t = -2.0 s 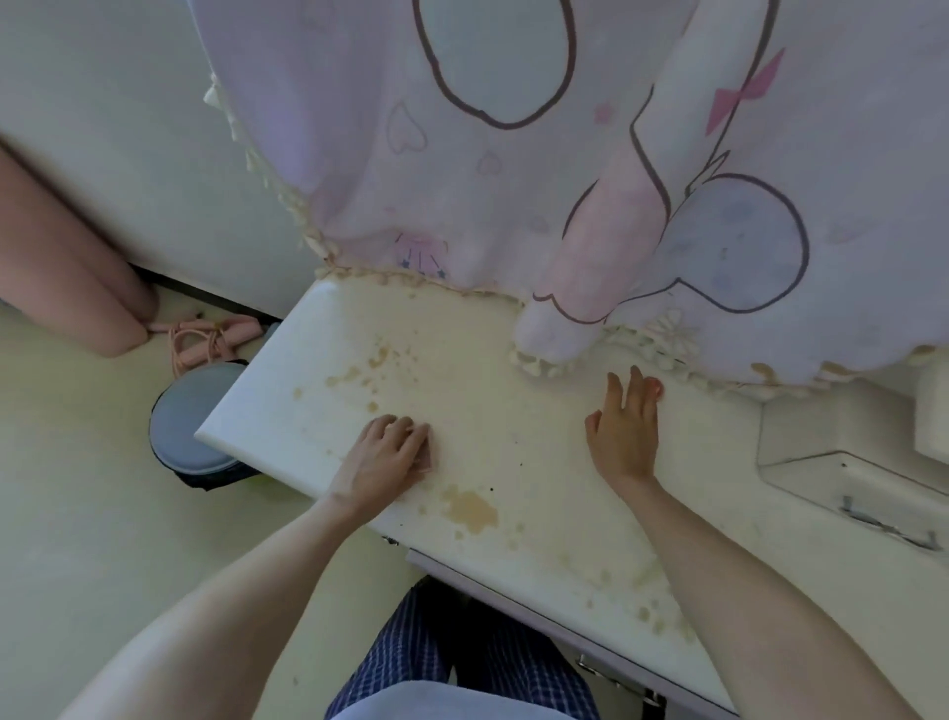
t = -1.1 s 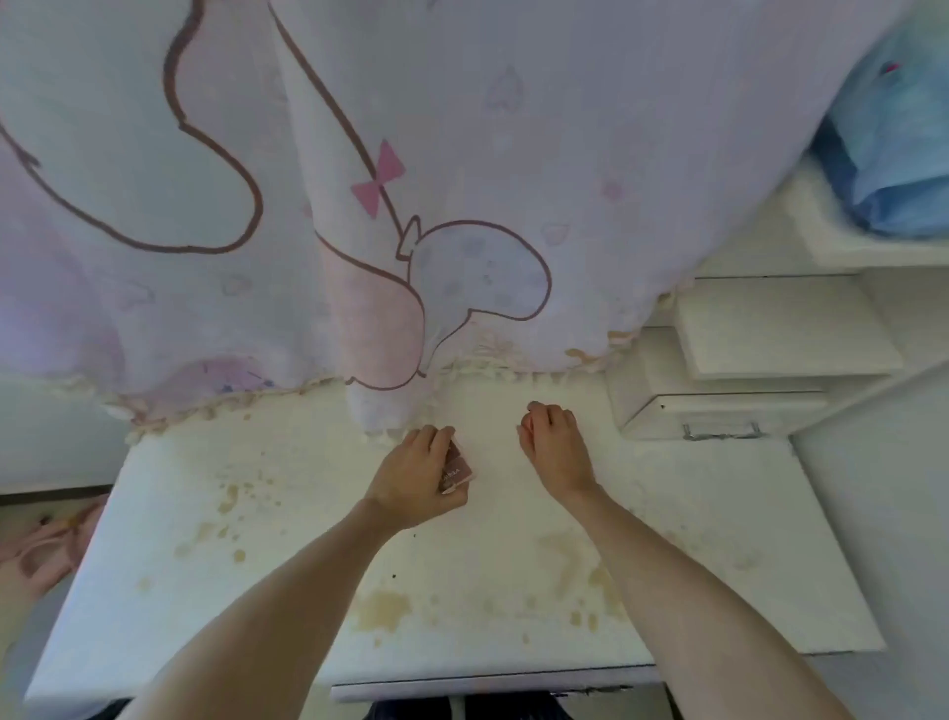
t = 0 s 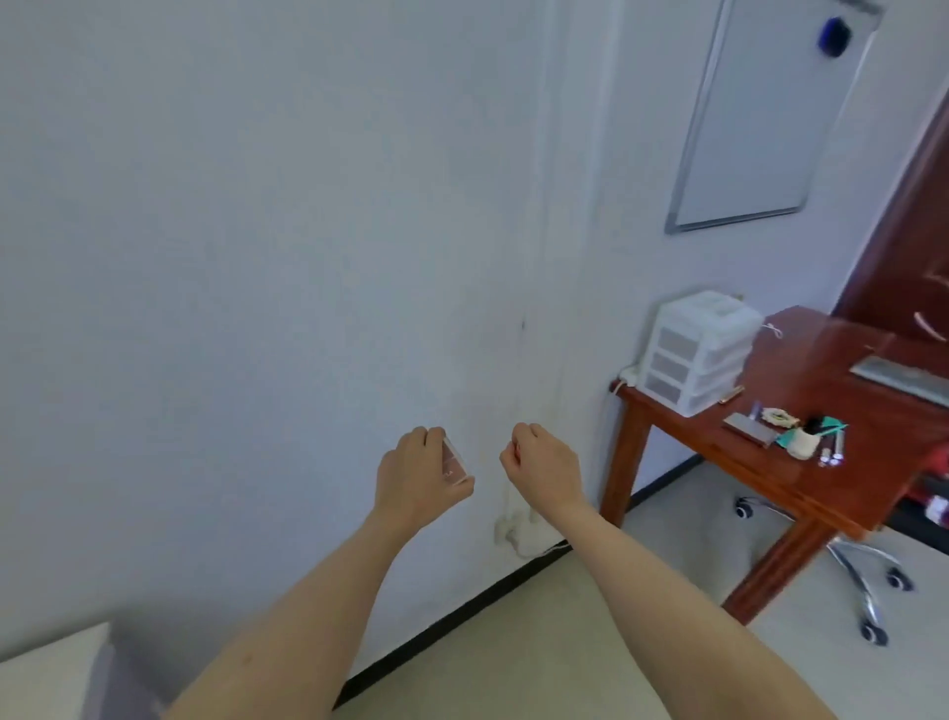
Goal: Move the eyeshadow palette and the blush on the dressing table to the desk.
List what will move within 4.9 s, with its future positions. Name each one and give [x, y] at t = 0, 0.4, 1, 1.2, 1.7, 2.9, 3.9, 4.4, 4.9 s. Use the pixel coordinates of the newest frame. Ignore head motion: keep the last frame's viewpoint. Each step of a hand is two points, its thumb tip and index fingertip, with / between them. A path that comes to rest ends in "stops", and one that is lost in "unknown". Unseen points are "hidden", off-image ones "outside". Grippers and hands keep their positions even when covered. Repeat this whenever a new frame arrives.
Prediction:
clear square eyeshadow palette: [451, 463] [694, 416] [788, 393] [800, 415] [807, 456] [803, 448] [818, 399] [818, 399] hidden
small round pink blush: [515, 448] [747, 426] hidden hidden hidden hidden [848, 419] hidden hidden
left hand: [473, 470]/[444, 434] [694, 435]/[673, 402] [796, 423]/[787, 394] [811, 442]/[803, 417] [809, 482]/[814, 456] [790, 467]/[817, 461] [826, 379]/[835, 359] [778, 307]/[773, 285] [615, 303]/[596, 271]
right hand: [517, 447]/[523, 457] [739, 425]/[746, 436] [839, 421]/[841, 430] [846, 441]/[848, 449] [833, 466]/[839, 469] [827, 478]/[832, 471] [846, 378]/[868, 368] [803, 308]/[812, 297] [640, 308]/[628, 287]

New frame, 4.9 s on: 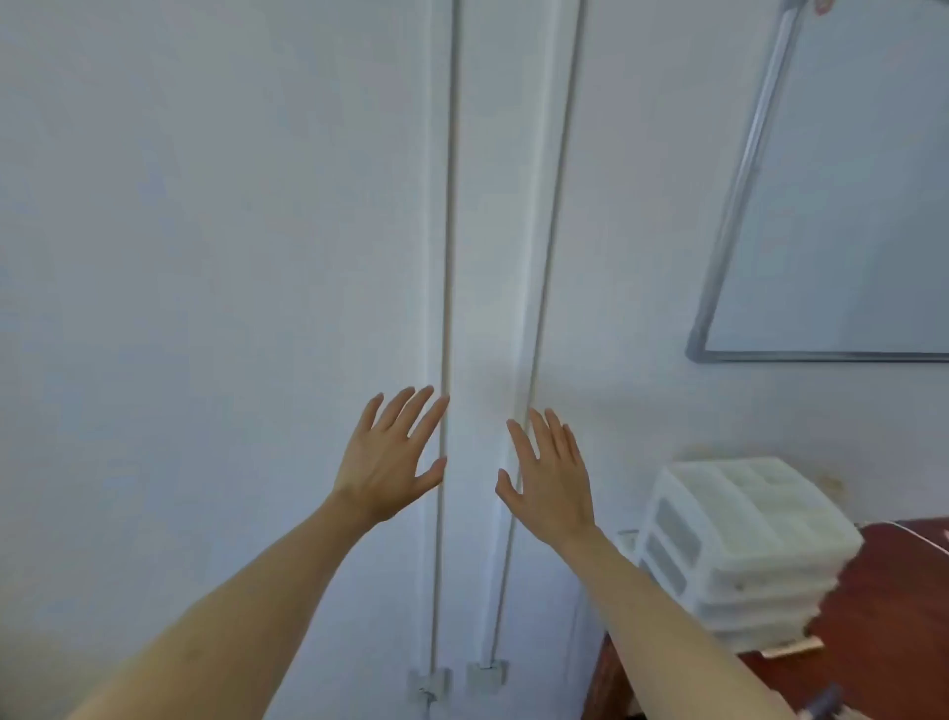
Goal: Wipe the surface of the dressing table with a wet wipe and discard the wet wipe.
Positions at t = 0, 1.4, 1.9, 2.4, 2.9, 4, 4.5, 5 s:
left hand: [440, 456]/[437, 401] outside outside outside outside outside outside outside
right hand: [502, 470]/[513, 431] outside outside outside outside outside outside outside

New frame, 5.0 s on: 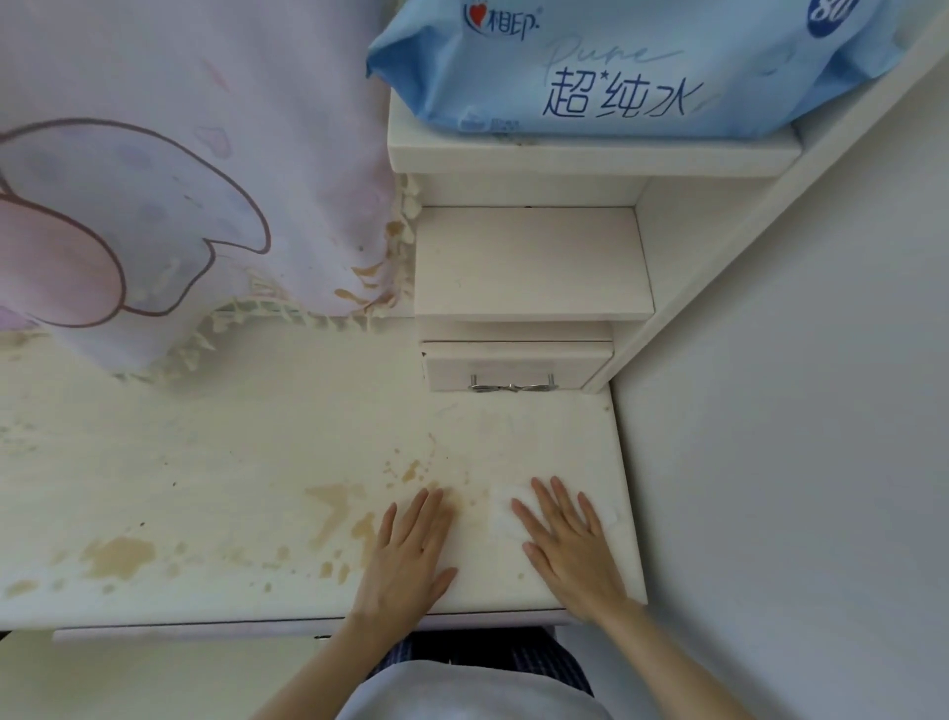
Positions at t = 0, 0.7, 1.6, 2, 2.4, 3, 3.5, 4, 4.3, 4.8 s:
white wet wipe: [537, 520] [546, 531] [446, 463] [596, 525] [461, 531] [331, 498] [328, 482] [320, 460] [297, 519] [252, 477]
left hand: [448, 567]/[440, 518] [365, 473]/[348, 459] [346, 483]/[341, 459] [347, 479]/[342, 457] [293, 503]/[301, 468] [250, 532]/[272, 505] [247, 533]/[273, 508] [188, 524]/[205, 500] stops
right hand: [531, 532]/[523, 498] [490, 566]/[476, 523] [382, 488]/[387, 466] [541, 519]/[540, 482] [395, 513]/[424, 467] [295, 528]/[319, 486] [299, 510]/[319, 469] [291, 494]/[328, 451] [273, 570]/[290, 516] [218, 522]/[251, 473]

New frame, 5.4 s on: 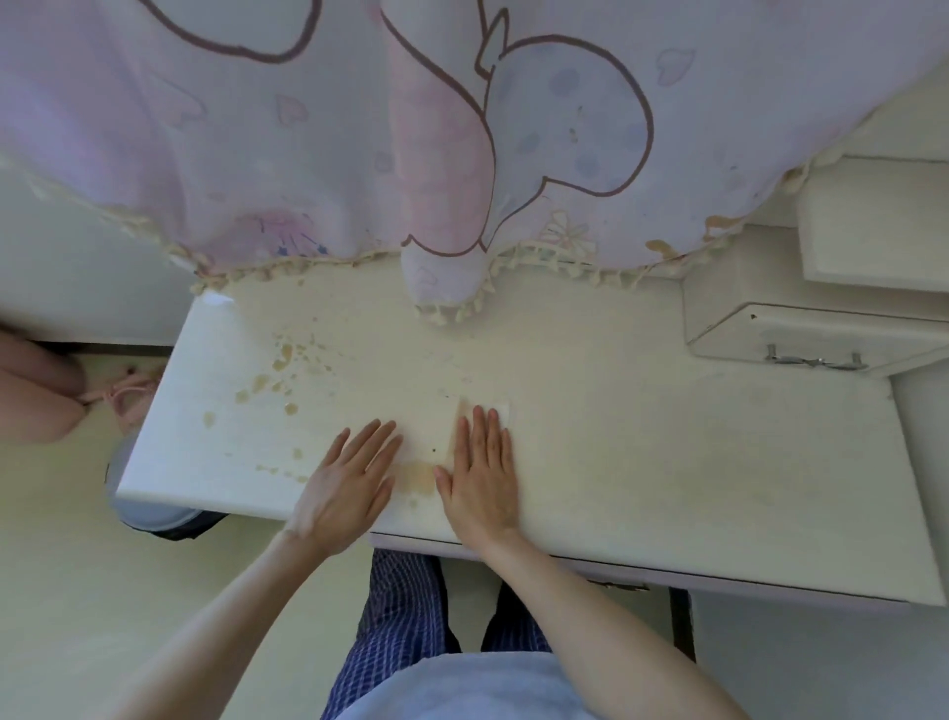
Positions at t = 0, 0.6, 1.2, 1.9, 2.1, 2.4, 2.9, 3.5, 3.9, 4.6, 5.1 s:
white wet wipe: [477, 425] [441, 415] [332, 407] [264, 344] [276, 383] [314, 287] [220, 382] [226, 423] [269, 424] [181, 443] [64, 514]
left hand: [395, 464]/[389, 441] [335, 460]/[352, 446] [200, 450]/[209, 424] [165, 436]/[185, 408] [149, 436]/[181, 414] [151, 439]/[184, 418] [138, 443]/[167, 423] [133, 472]/[153, 443] [133, 471]/[151, 442] [67, 514]/[105, 491] outside
right hand: [441, 463]/[470, 427] [403, 444]/[443, 421] [280, 449]/[318, 410] [228, 381]/[262, 345] [245, 418]/[277, 385] [285, 313]/[325, 286] [203, 433]/[209, 391] [220, 464]/[220, 421] [233, 463]/[261, 421] [171, 485]/[194, 440] [85, 521]/[68, 515]

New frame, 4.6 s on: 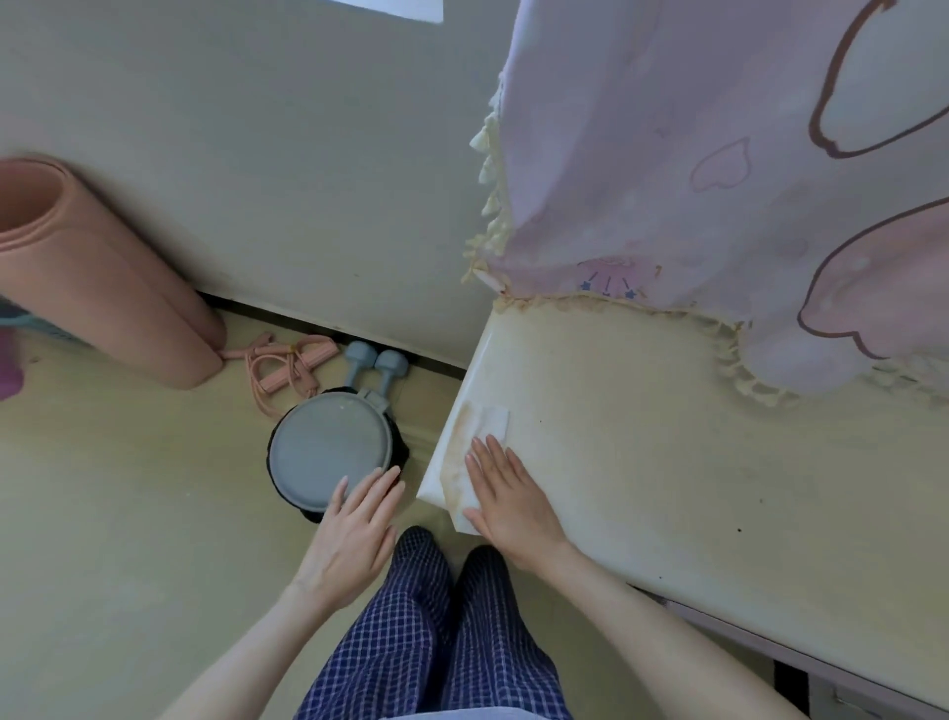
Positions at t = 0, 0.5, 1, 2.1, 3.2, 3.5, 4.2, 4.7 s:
white wet wipe: [473, 460] [356, 505] [244, 564] [238, 533] [292, 497] hidden hidden hidden
round gray trash can lid: [331, 451] [331, 451] [331, 451] [331, 451] [296, 445] [290, 453] [277, 456] [277, 456]
left hand: [396, 513]/[395, 490] [257, 554]/[271, 527] [145, 553]/[175, 512] [235, 478]/[261, 458] [270, 459]/[290, 438] [269, 474]/[288, 455] [252, 496]/[279, 474] [108, 601]/[184, 557]
right hand: [469, 502]/[478, 458] [374, 517]/[363, 507] [252, 570]/[252, 560] [245, 539]/[244, 531] [309, 514]/[300, 494] [314, 523]/[307, 504] [296, 547]/[309, 534] [137, 667]/[215, 648]

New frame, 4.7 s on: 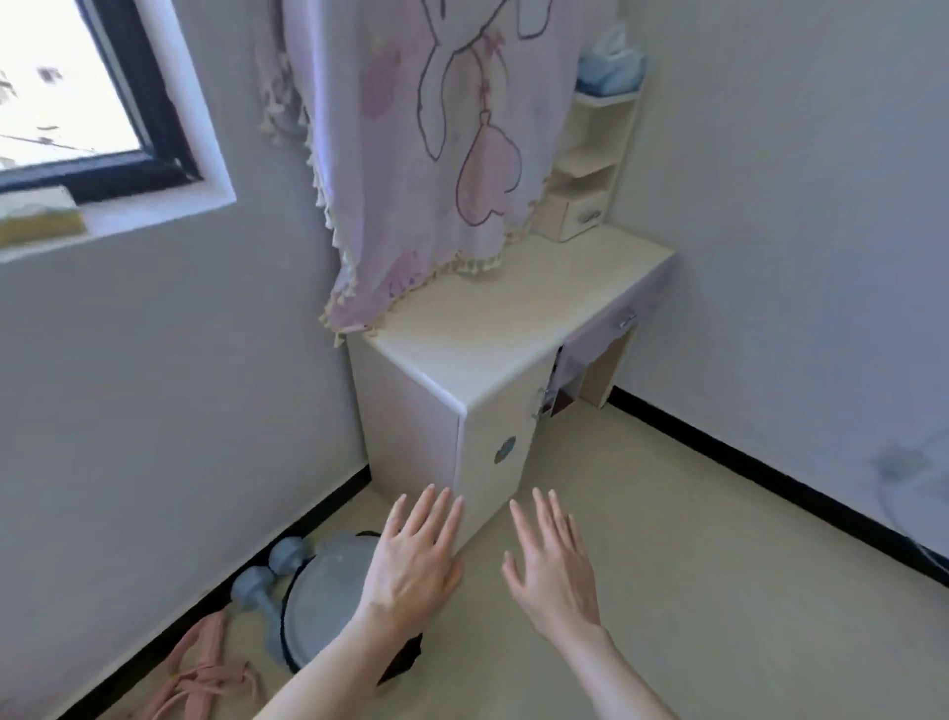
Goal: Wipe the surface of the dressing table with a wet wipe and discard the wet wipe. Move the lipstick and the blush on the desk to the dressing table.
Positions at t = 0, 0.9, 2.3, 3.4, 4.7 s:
small round pink blush: hidden hidden hidden outside [861, 260]
pair of slim lipstick tubes: hidden outside outside outside [764, 274]
left hand: [457, 562]/[450, 511] outside outside outside [758, 309]/[749, 298]
right hand: [511, 554]/[517, 517] outside outside outside [769, 278]/[761, 281]

